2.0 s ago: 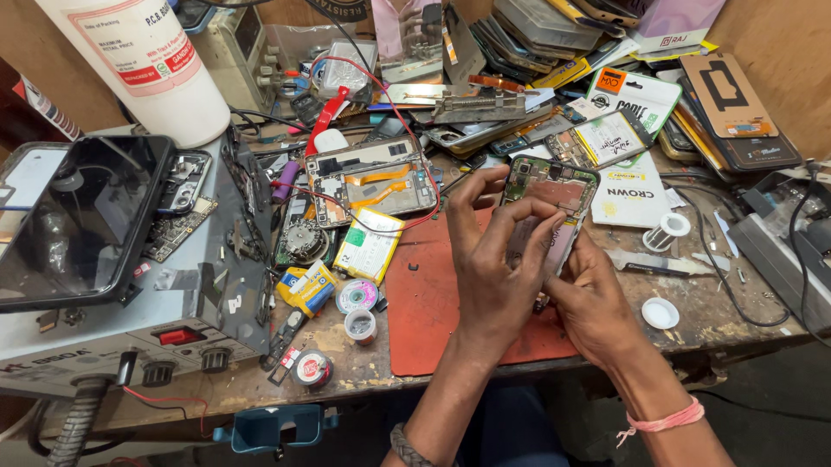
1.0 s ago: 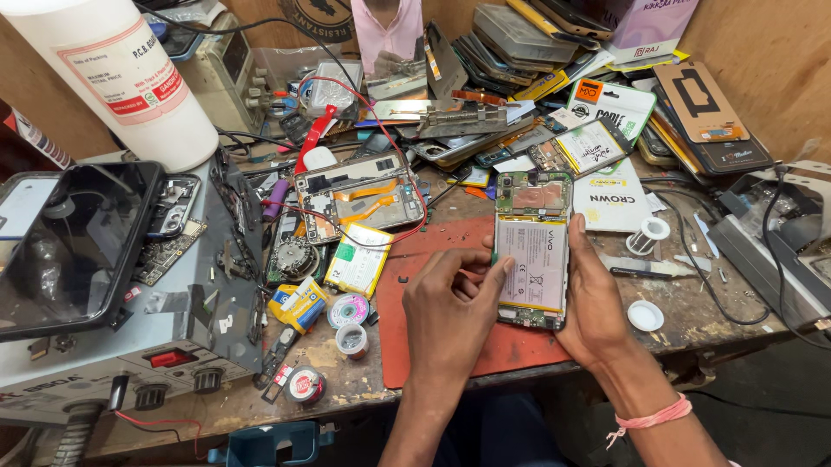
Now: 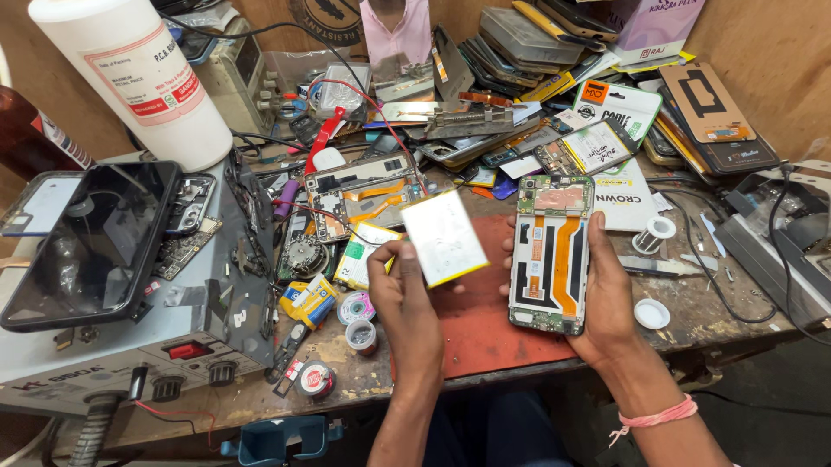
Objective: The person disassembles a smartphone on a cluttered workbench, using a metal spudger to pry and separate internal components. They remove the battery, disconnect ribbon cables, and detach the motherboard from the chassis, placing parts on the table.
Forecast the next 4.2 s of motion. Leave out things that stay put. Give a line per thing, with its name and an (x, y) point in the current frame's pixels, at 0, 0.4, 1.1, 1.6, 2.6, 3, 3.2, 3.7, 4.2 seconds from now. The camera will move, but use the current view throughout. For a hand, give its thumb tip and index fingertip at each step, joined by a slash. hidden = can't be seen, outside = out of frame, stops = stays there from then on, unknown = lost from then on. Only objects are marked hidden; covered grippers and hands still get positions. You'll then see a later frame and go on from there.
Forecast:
opened smartphone chassis: (551, 256) (554, 256) (546, 259) (526, 265) (533, 257) (487, 286) (481, 293) (497, 308) (489, 291)
silver phone battery with yellow edges: (444, 239) (428, 240) (468, 235) (480, 232) stops
orange ribbon cable: (564, 265) (567, 266) (559, 270) (543, 271) (541, 270) (506, 282) (495, 280) (505, 295) (487, 279)
small green circuit board: (545, 320) (547, 322) (548, 329) (541, 333) (546, 328) (529, 344) hidden hidden hidden
left hand: (405, 251)/(413, 246) (408, 251)/(404, 232) (476, 266)/(414, 213) (466, 267)/(447, 234) (531, 228)/(523, 216) (465, 239)/(444, 214) (444, 261)/(421, 243) (460, 279)/(429, 267) (468, 292)/(458, 265)
right hand: (603, 214)/(522, 218) (609, 217)/(530, 219) (594, 221)/(520, 226) (563, 229)/(513, 223) (562, 227)/(524, 214) (532, 244)/(494, 256) (499, 289)/(502, 238) (513, 348)/(492, 271) (499, 317)/(486, 268)

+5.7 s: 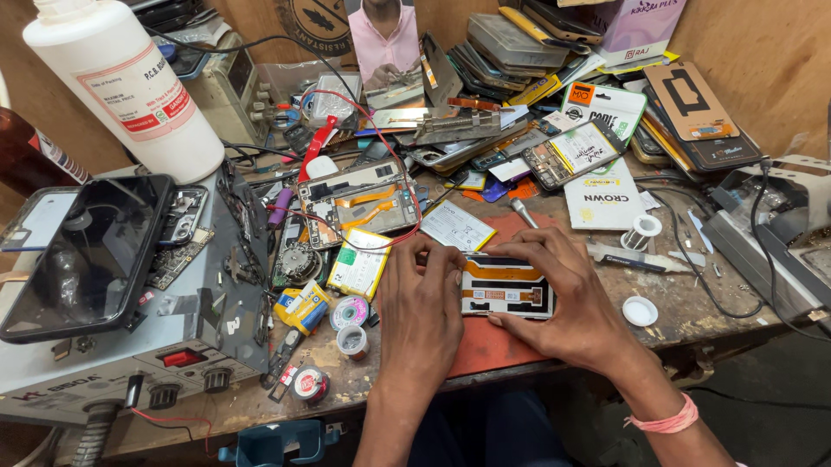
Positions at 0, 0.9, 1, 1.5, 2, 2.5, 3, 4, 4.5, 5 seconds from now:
orange ribbon cable: (503, 272) (502, 273) (503, 272) (505, 272) (506, 271) (511, 272) (506, 270) (509, 266) (508, 265) (491, 257)
small green circuit board: hidden hidden hidden hidden hidden hidden (552, 283) (541, 281) (541, 278) (519, 269)
left hand: (454, 275)/(454, 263) (459, 275)/(457, 258) (458, 278)/(458, 261) (462, 284)/(457, 256) (465, 276)/(460, 257) (477, 274)/(462, 268) (474, 270)/(461, 265) (499, 281)/(483, 240) (494, 265)/(483, 260) (480, 255)/(465, 258)
right hand: (492, 321)/(495, 251) (495, 322)/(495, 262) (496, 323)/(496, 263) (496, 323)/(498, 260) (496, 322)/(499, 249) (496, 318)/(508, 217) (504, 319)/(518, 202) (501, 308)/(509, 229) (499, 313)/(509, 220) (492, 311)/(515, 223)

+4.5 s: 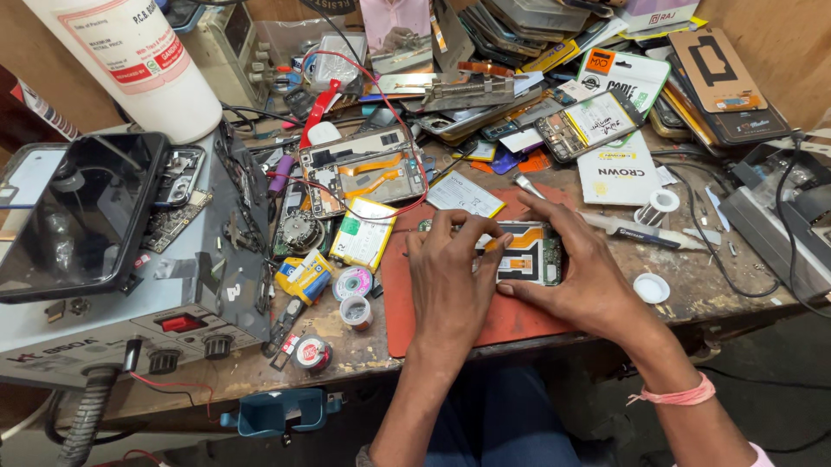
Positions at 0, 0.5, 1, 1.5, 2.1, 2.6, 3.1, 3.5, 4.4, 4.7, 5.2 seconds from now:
opened smartphone chassis: (499, 252) (491, 250) (481, 252) (481, 252) (481, 252) (481, 252) (481, 252) (504, 268) (519, 277) (515, 268) (500, 257)
orange ribbon cable: (519, 240) (501, 232) (496, 229) (488, 253) (473, 266) (445, 265) (414, 234) (412, 237) (408, 244) stops
small green circuit board: (552, 254) (530, 245) (529, 246) (524, 255) (522, 258) (536, 241) (550, 228) (549, 233) (549, 230) (549, 232) (527, 250)
left hand: (505, 239)/(492, 234) (490, 229)/(473, 232) (482, 226)/(470, 231) (514, 250)/(500, 226) (516, 249)/(508, 241) (475, 226)/(474, 218) (423, 231)/(415, 203) (426, 237)/(443, 224) (553, 322)/(535, 261) (549, 303)/(518, 248) (524, 260)/(509, 254)
right hand: (507, 290)/(521, 193) (499, 287)/(526, 198) (528, 250)/(533, 223) (535, 251)/(528, 234) (534, 254)/(526, 242) (542, 237)/(535, 227) (562, 225)/(553, 207) (555, 228)/(549, 213) (560, 226)/(554, 210) (558, 226)/(556, 202) (540, 247)/(532, 227)

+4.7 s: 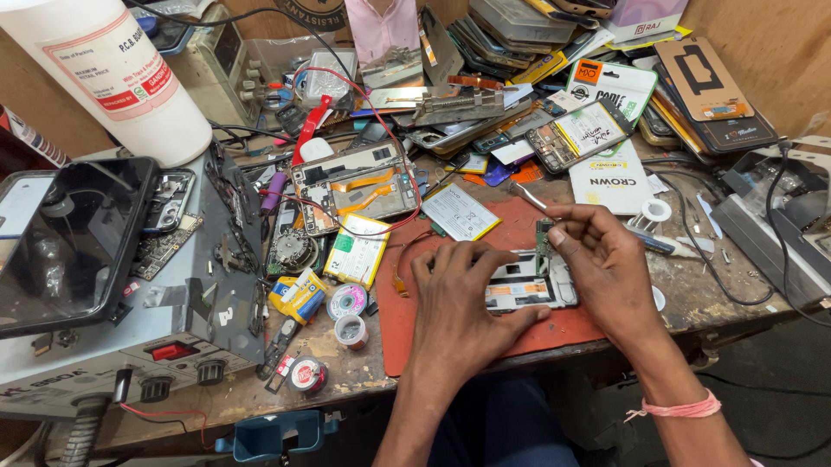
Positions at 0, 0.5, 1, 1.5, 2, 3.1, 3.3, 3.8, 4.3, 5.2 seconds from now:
opened smartphone chassis: (509, 283) (493, 272) stops
small green circuit board: (543, 243) (521, 263) (487, 252) (489, 257) (495, 249) (488, 221) (493, 220) (499, 221) stops
metal spudger with brush end: (532, 200) (532, 200) (532, 200) (548, 210) (604, 198) (584, 262) (579, 263) (559, 262) (559, 261) (566, 250)
left hand: (545, 317)/(512, 261) (518, 274)/(503, 268) (488, 256)/(474, 244) (493, 263)/(472, 251) (494, 261)/(481, 251) (479, 229)/(478, 218) (487, 231)/(483, 218) (492, 235)/(492, 216) (490, 234)/(490, 214) (492, 243)/(494, 217)
right hand: (551, 237)/(549, 212) (534, 259)/(526, 239) (550, 238)/(539, 212) (544, 220)/(542, 185) (594, 193)/(604, 191) (523, 234)/(541, 224) (518, 243)/(522, 226) (508, 246)/(508, 233) (508, 246)/(506, 232) (519, 235)/(519, 220)

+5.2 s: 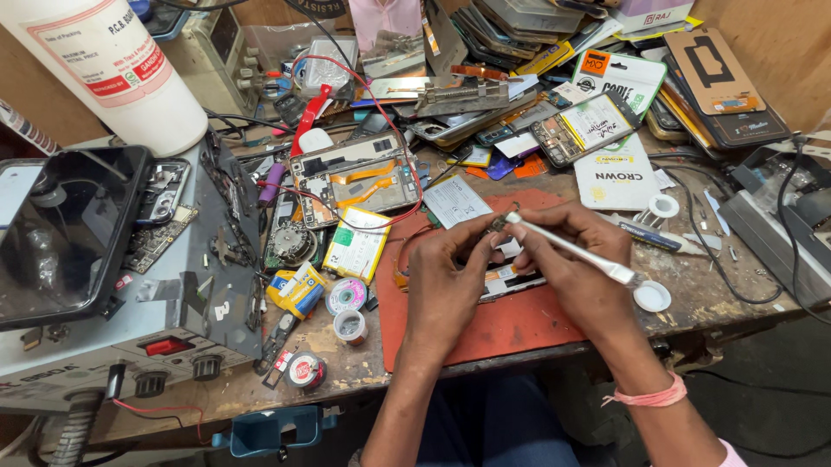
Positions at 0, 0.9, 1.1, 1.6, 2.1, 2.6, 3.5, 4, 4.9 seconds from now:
right hand: (523, 232)/(523, 217) (515, 242)/(511, 218) (508, 243)/(510, 221) (512, 244)/(507, 217) (516, 238)/(514, 213) (514, 242)/(513, 220) (506, 246)/(508, 222) (509, 247)/(506, 222) (533, 223)/(540, 204)

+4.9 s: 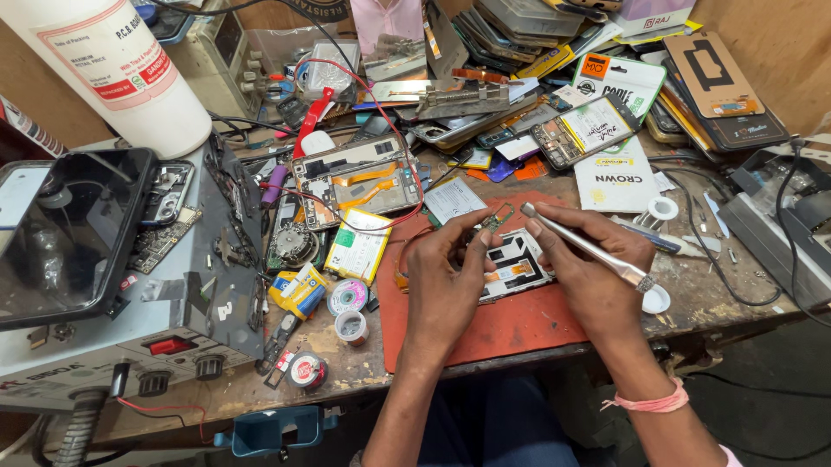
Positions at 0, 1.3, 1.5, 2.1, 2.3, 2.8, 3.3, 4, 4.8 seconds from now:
metal spudger with brush end: (587, 246) (558, 257) (558, 256) (572, 249) (569, 251) (571, 251) (573, 248) (578, 256) (562, 274)
right hand: (534, 225)/(541, 206) (507, 244)/(505, 214) (503, 248)/(503, 223) (516, 238)/(518, 220) (512, 244)/(513, 225) (515, 239)/(515, 224) (522, 238)/(521, 221) (523, 237)/(525, 219) (512, 255)/(508, 234)

